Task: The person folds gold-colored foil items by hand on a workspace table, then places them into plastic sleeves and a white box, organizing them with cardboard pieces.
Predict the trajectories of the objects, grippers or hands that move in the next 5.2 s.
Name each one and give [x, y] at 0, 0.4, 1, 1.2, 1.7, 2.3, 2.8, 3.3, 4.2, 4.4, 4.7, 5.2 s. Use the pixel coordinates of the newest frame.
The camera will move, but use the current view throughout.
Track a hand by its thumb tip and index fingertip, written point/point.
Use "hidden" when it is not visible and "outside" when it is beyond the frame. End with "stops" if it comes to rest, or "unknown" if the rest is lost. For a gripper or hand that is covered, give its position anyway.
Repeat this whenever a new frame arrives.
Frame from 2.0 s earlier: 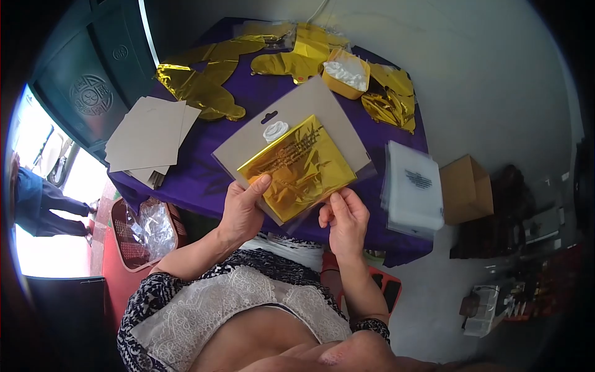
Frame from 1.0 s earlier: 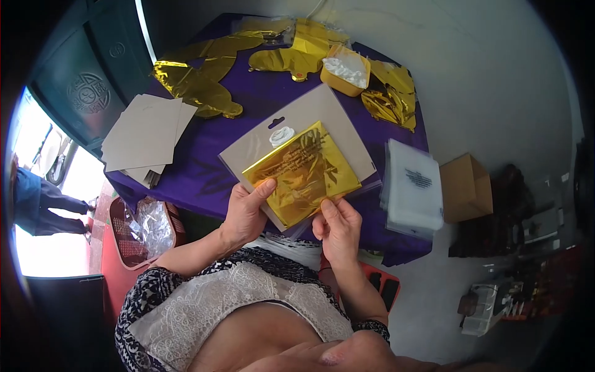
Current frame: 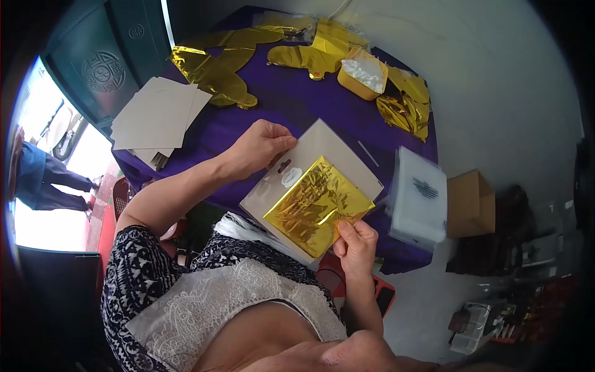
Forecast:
folded gold foil balloon: [318, 207] [329, 214] [338, 233] [334, 234] [331, 236] [329, 236] [332, 238] [350, 238] [335, 236] stops
cardboard backing card with hang slot: [312, 191] [323, 198] [334, 218] [333, 218] [329, 219] [328, 218] [326, 225] [345, 224] [332, 223] [325, 226] [326, 229] [326, 224]
clear plastic sleeve with printed warning: [311, 189] [297, 165] [275, 156] [274, 152] [274, 152] [274, 152] [272, 152] [267, 155] [281, 165] [283, 164] [286, 163] [288, 174]
small white ribbon coil: [291, 177] [306, 181] [323, 202] [320, 204] hidden hidden hidden hidden hidden hidden hidden hidden
left hand: [296, 140]/[293, 154] [287, 129]/[283, 139] [273, 104]/[277, 100] [311, 183]/[325, 182] [314, 209]/[330, 193] [320, 203]/[337, 192] [285, 181]/[284, 170] [287, 178]/[277, 164] [295, 187]/[291, 185] [300, 186]/[296, 184] [302, 185]/[297, 182] [303, 206]/[301, 198]
right hand: [343, 220]/[337, 228] [352, 228]/[345, 235] [355, 249]/[348, 254] [350, 251]/[343, 256] [343, 252]/[337, 257] [342, 252]/[335, 255] [350, 252]/[344, 255] [367, 254]/[361, 256] [353, 251]/[346, 253] [348, 250]/[341, 253] stops

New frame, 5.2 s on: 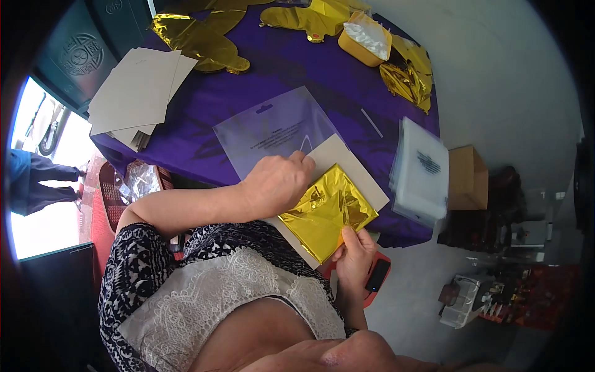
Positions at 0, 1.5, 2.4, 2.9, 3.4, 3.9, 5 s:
folded gold foil balloon: [329, 212] [335, 193] [300, 175] [276, 233] [272, 233] [304, 149] [297, 127]
cardboard backing card with hang slot: [324, 199] [333, 175] [304, 159] [288, 221] [282, 220] [317, 144] [297, 119]
clear plastic sleeve with printed warning: [282, 144] [307, 109] [305, 141] [294, 204] [286, 212] [319, 141] [298, 115]
left hand: [298, 180]/[296, 171] [267, 149]/[289, 144] [278, 188]/[290, 164] [250, 237]/[267, 213] [244, 245]/[250, 233] [266, 141]/[268, 164] [289, 155]/[309, 105]
right hand: [348, 227]/[342, 231] [351, 212]/[344, 218] [325, 208]/[309, 214] [334, 217]/[324, 198] [304, 247]/[299, 239] [339, 164]/[336, 154] [354, 176]/[353, 158]

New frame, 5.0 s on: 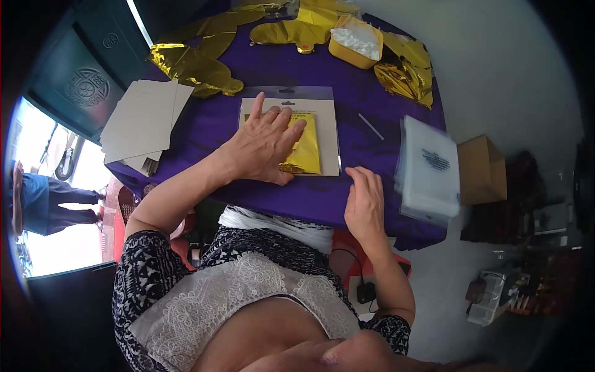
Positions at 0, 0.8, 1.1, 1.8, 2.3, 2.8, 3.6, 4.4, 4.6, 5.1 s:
folded gold foil balloon: [290, 144] [292, 142] [292, 138] [278, 133] [272, 128] [271, 125] [273, 116] [280, 143] stops
cardboard backing card with hang slot: [289, 137] [288, 135] [290, 131] [285, 127] [280, 121] [279, 118] [279, 111] [285, 136] stops
clear plastic sleeve with printed warning: [289, 132] [288, 130] [289, 129] [287, 125] [283, 121] [282, 119] [280, 117] [286, 141] stops
thin translucent straw: [371, 126] [371, 126] [371, 126] [371, 126] [371, 126] [371, 126] [371, 126] [370, 126] [368, 128] [365, 151]
left hand: [286, 173]/[299, 121] [284, 173]/[302, 122] [283, 165]/[303, 118] [251, 191]/[253, 169] [269, 212]/[269, 173] [270, 213]/[268, 175] [265, 224]/[264, 175] [279, 234]/[283, 200] [287, 194]/[296, 164] [309, 174]/[321, 130]
right hand: [354, 188]/[351, 169] [351, 190]/[345, 171] [350, 191]/[344, 173] [325, 187]/[315, 169] [285, 163]/[283, 144] [280, 160]/[276, 144] [280, 150]/[274, 136] [382, 136]/[381, 132] [379, 133]/[380, 132] [372, 166]/[378, 163]

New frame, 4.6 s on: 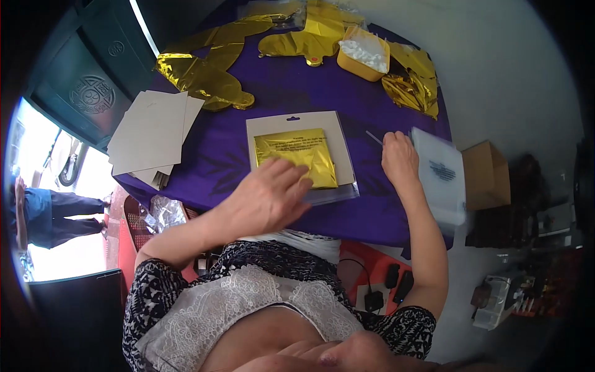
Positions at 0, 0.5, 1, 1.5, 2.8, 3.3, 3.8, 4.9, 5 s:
thin translucent straw: [377, 140] [376, 165] [348, 195] [345, 189] [338, 172] [339, 178] [344, 182] [335, 170] [336, 170]
left hand: [303, 210]/[311, 182] [322, 189]/[333, 145] [326, 189]/[332, 145] [327, 187]/[327, 141] [328, 182]/[319, 140] [329, 184]/[320, 147] [329, 183]/[330, 145] [334, 189]/[328, 145] [335, 189]/[329, 146]
right hand: [388, 145]/[389, 145] [383, 179]/[389, 176] [358, 208]/[362, 210] [356, 204]/[359, 204] [353, 185]/[351, 177] [351, 183]/[352, 181] [361, 195]/[362, 194] [344, 177]/[356, 164] [345, 181]/[357, 167]

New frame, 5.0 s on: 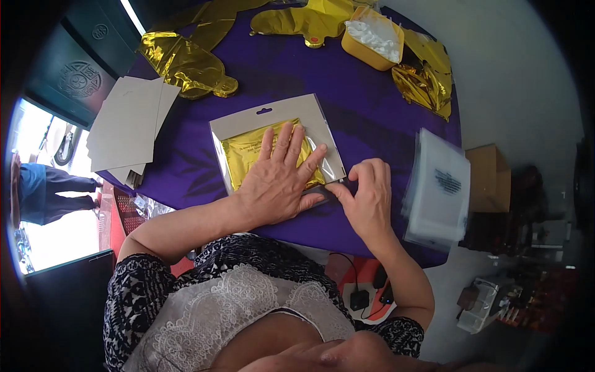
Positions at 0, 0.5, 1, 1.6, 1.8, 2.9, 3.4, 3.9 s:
folded gold foil balloon: [271, 157] [270, 156] [269, 162] [270, 254] [272, 259] [264, 234] [261, 247] [224, 221]
cardboard backing card with hang slot: [276, 147] [276, 146] [275, 153] [261, 244] [262, 252] [247, 235] [244, 244] [213, 224]
clear plastic sleeve with printed warning: [278, 153] [278, 151] [280, 160] [268, 247] [272, 254] [251, 230] [248, 239] [214, 219]
left hand: [324, 198]/[321, 145] [324, 200]/[321, 146] [326, 198]/[319, 145] [306, 214]/[284, 185] [306, 204]/[290, 162] [254, 166]/[280, 148] [257, 192]/[285, 156] [163, 170]/[183, 143]
right hand: [338, 187]/[353, 173] [333, 198]/[322, 181] [316, 268]/[309, 261] [294, 264]/[291, 260] [302, 271]/[303, 270] [281, 158]/[278, 145] [286, 155]/[285, 165] [488, 179]/[484, 190]

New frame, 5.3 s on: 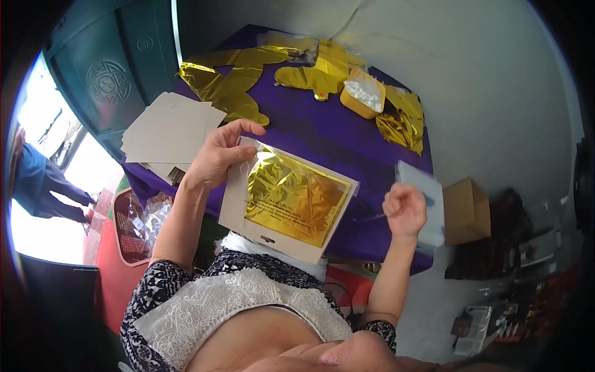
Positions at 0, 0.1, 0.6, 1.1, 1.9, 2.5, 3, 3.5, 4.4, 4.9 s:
folded gold foil balloon: [295, 196] [302, 202] [309, 214] [326, 222] [448, 291] [442, 265] hidden hidden hidden hidden
cardboard backing card with hang slot: [286, 202] [293, 206] [299, 218] [318, 223] [452, 283] [443, 262] hidden hidden hidden hidden
clear plastic sleeve with printed warning: [287, 200] [294, 204] [299, 217] [318, 223] [452, 283] [443, 262] hidden hidden hidden hidden
thin clear adhesive backing strip: [369, 219] hidden hidden hidden [404, 308] [408, 293] [411, 274] [306, 229] hidden hidden
left hand: [257, 151]/[261, 132] [267, 157]/[272, 137] [289, 162]/[299, 147] [348, 183]/[314, 165] [301, 199]/[304, 192] [296, 202]/[299, 197] [294, 197]/[298, 195] [301, 234]/[308, 229] [113, 186]/[110, 190] [157, 98]/[155, 96]
right hand: [406, 196]/[390, 198] [403, 181]/[381, 192] [351, 214]/[357, 226] [364, 229]/[371, 236] [434, 309]/[427, 311] [439, 280]/[432, 275] [440, 270]/[442, 255] [331, 198]/[315, 182] [247, 141]/[243, 124] [245, 116]/[249, 115]

